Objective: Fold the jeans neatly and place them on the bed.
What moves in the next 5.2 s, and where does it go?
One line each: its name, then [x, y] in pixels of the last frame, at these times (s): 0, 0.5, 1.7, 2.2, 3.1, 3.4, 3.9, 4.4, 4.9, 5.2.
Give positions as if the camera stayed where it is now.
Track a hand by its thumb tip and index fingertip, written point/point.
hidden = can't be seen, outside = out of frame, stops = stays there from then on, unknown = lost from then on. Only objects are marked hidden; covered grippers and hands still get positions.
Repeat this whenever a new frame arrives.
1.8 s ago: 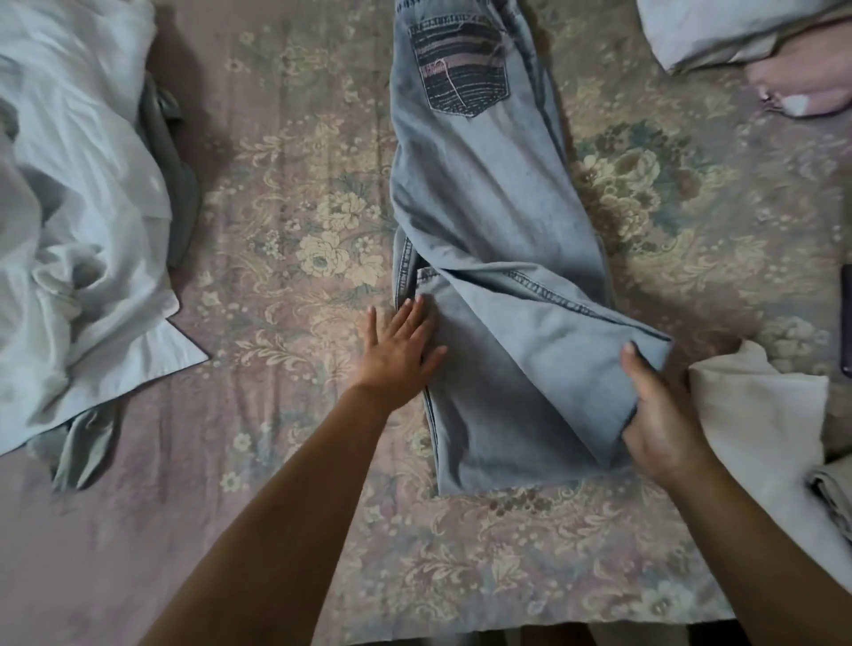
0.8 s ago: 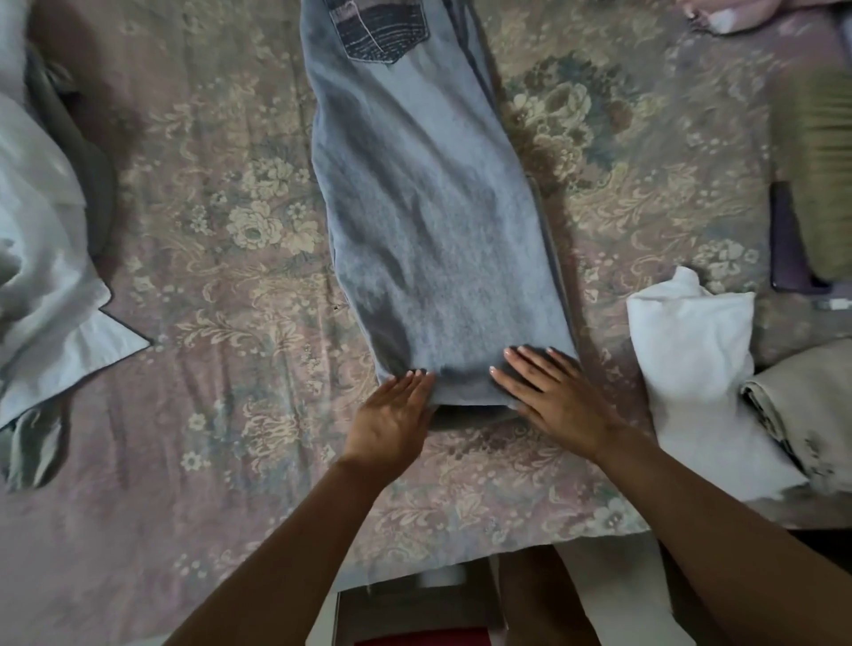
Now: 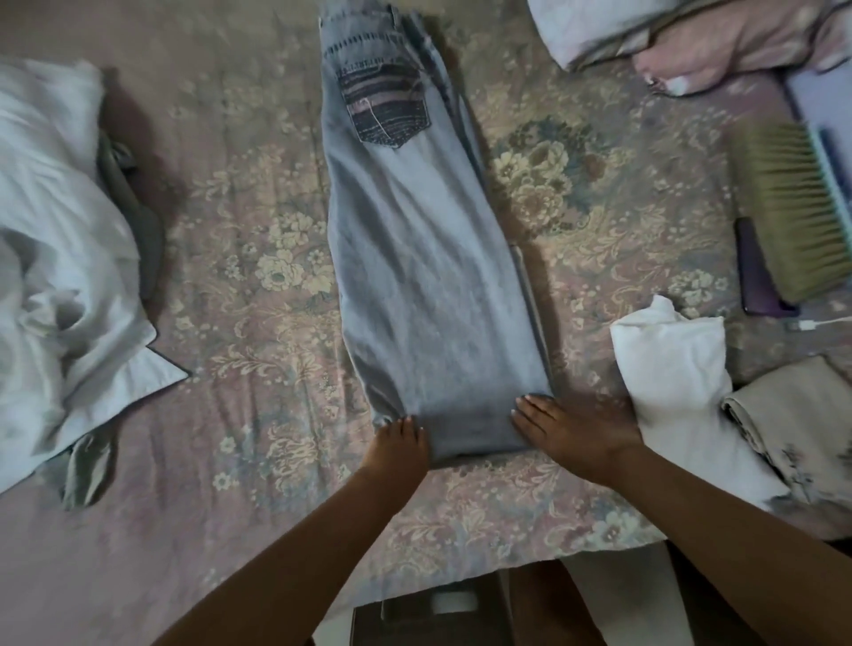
light blue jeans: [426, 253] [416, 257] [404, 223] [403, 232] [406, 234] [414, 236] [413, 272] [409, 274] [410, 279] [399, 252]
left hand: [406, 441]/[413, 409] [344, 503]/[362, 455] [430, 225]/[420, 188] [435, 222]/[422, 185] [476, 205]/[471, 220] [429, 242]/[410, 208] [406, 485]/[410, 429] [372, 492]/[381, 504] [372, 494]/[385, 484] [343, 487]/[352, 472]
right hand: [547, 416]/[521, 405] [551, 454]/[529, 441] [402, 79]/[417, 89] [459, 98]/[460, 85] [455, 101]/[466, 94] [412, 191]/[405, 157] [463, 468]/[445, 424] [511, 539]/[465, 499] [487, 504]/[479, 488] [492, 445]/[487, 447]

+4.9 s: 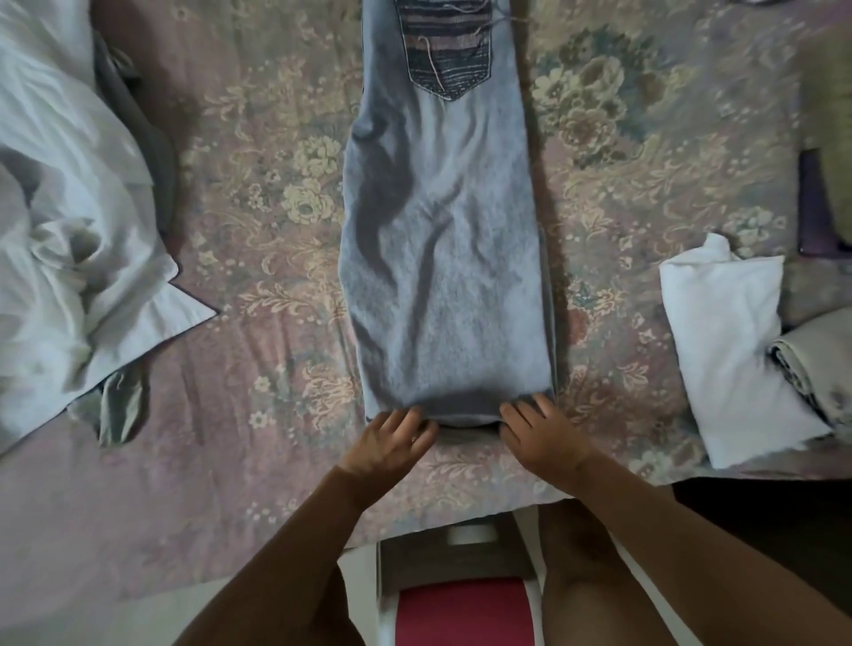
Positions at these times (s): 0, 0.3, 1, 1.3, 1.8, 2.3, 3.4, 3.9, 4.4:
light blue jeans: [450, 213] [447, 179] hidden hidden hidden hidden hidden hidden hidden
left hand: [414, 432]/[427, 423] [385, 426]/[396, 411] unknown
right hand: [524, 443]/[516, 428] [542, 384]/[535, 387] unknown

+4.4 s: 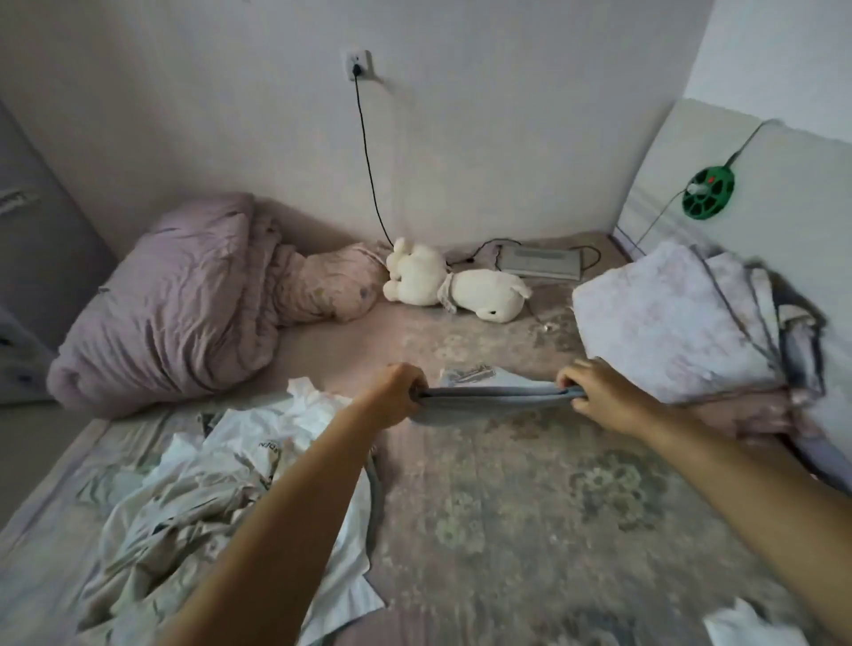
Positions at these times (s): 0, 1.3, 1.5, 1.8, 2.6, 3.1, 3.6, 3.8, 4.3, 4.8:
light blue jeans: [495, 397] outside [510, 642] outside outside [503, 644] [500, 636] [499, 638] [495, 617] [494, 632]
left hand: [411, 398]/[418, 388] outside/[488, 628] outside/[474, 624] outside outside [440, 627]/outside [447, 645]/outside outside [443, 636]/[432, 636] outside
right hand: [578, 400]/[564, 390] outside/[525, 613] outside/[537, 608] outside outside [551, 612]/[551, 610] [558, 621]/outside [564, 633]/outside [555, 610]/[561, 628] outside

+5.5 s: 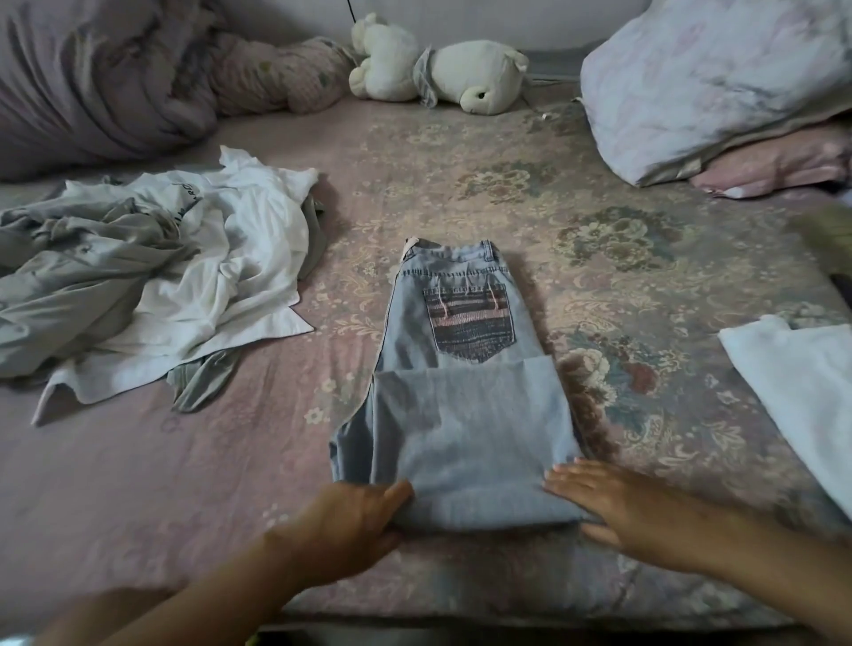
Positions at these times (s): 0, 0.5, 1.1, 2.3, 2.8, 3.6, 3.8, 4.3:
light blue jeans: [459, 400] [444, 379] [455, 383] [443, 380] [430, 380] [426, 378] [429, 377] [438, 374]
left hand: [395, 535]/[400, 505] [316, 307]/[367, 343] [354, 360]/[365, 383] [342, 363]/[342, 369] [336, 366]/[336, 372] [366, 366]/[362, 355] [363, 357]/[371, 359] [373, 347]/[373, 354]
right hand: [575, 548]/[551, 509] [569, 258]/[532, 308] [535, 356]/[541, 362] [342, 385]/[390, 349] [374, 363]/[386, 380] [371, 344]/[386, 354] [372, 343]/[381, 345] [386, 413]/[387, 359]

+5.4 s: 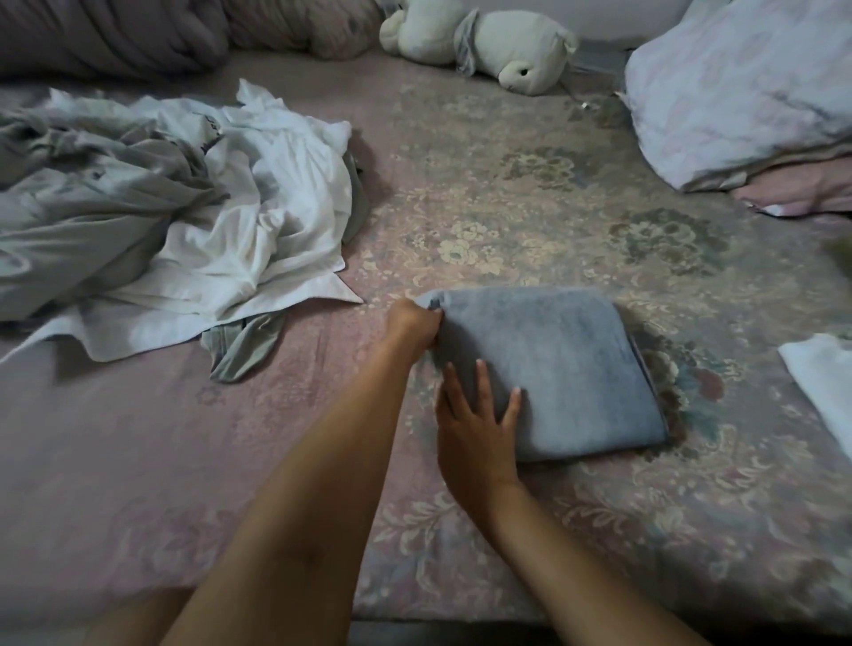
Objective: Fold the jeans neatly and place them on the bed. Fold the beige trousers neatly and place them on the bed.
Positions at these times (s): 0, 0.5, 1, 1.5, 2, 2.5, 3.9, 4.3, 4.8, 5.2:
light blue jeans: [543, 370] [545, 372] [520, 381] [506, 378] [499, 363] [515, 332] [704, 282] stops
white shirt: [300, 193] [300, 193] [300, 193] [300, 193] [300, 193] [300, 193] [300, 193] [300, 193] [300, 193] [317, 204]
left hand: [443, 306]/[438, 323] [452, 287]/[445, 304] [518, 339]/[485, 300] [520, 380]/[502, 331] [532, 469]/[525, 393] [518, 411]/[562, 368] [640, 333]/[606, 313] [383, 309]/[350, 290] [343, 365]/[329, 329] [334, 369]/[322, 339]
right hand: [453, 427]/[444, 402] [460, 426]/[459, 407] [564, 372]/[558, 325] [574, 391]/[563, 340] [567, 468]/[553, 396] [628, 380]/[586, 366] [681, 342]/[671, 333] [458, 328]/[437, 298] [312, 296]/[290, 285] [371, 320]/[376, 327]

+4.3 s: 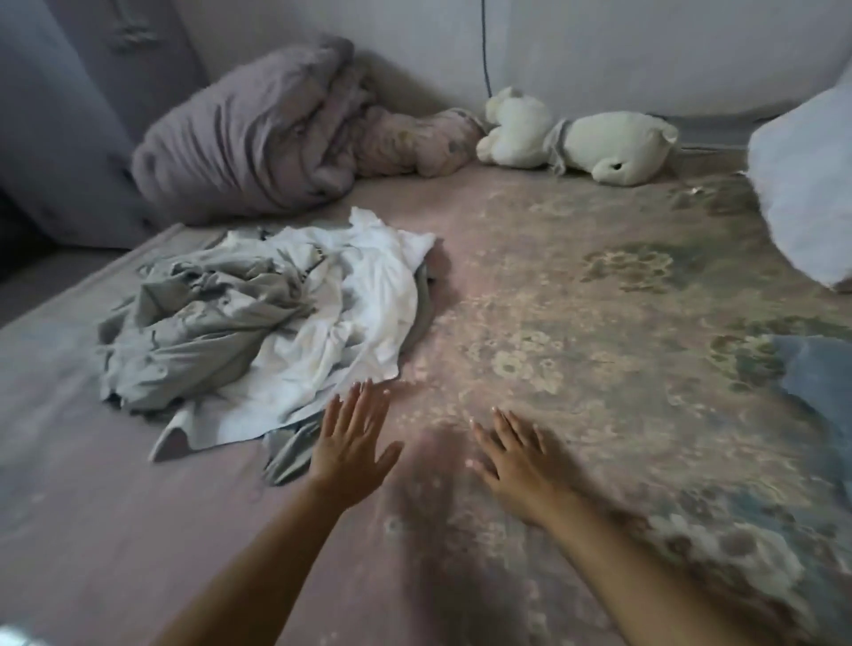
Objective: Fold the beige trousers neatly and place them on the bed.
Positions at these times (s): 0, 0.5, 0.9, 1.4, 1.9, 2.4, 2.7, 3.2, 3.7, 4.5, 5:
beige trousers: [200, 320] [200, 320] [200, 320] [200, 320] [200, 320] [218, 319] [210, 355] [224, 356] [241, 348] [316, 401] [298, 387]
white shirt: [373, 300] [373, 300] [374, 319] [357, 291] stops
cream garment: [313, 346] [313, 346] [313, 346] [313, 346] [266, 359] [90, 380] [90, 380] [90, 380] hidden hidden hidden
left hand: [405, 431]/[386, 404] [369, 480]/[366, 439] [356, 485]/[354, 450] [314, 450]/[310, 416] [312, 448]/[313, 417] [215, 391]/[215, 350] [249, 436]/[267, 420] [241, 417]/[207, 395] [330, 398]/[351, 377] [261, 540]/[262, 507] [310, 449]/[305, 439]
right hand: [477, 462]/[473, 418] [361, 402]/[344, 391] [401, 437]/[406, 444] [334, 390]/[318, 369] [369, 367]/[367, 365] [297, 399]/[274, 364] [249, 356]/[252, 328] [277, 374]/[271, 376] [425, 423]/[418, 414] [465, 462]/[456, 402] [513, 393]/[508, 404]

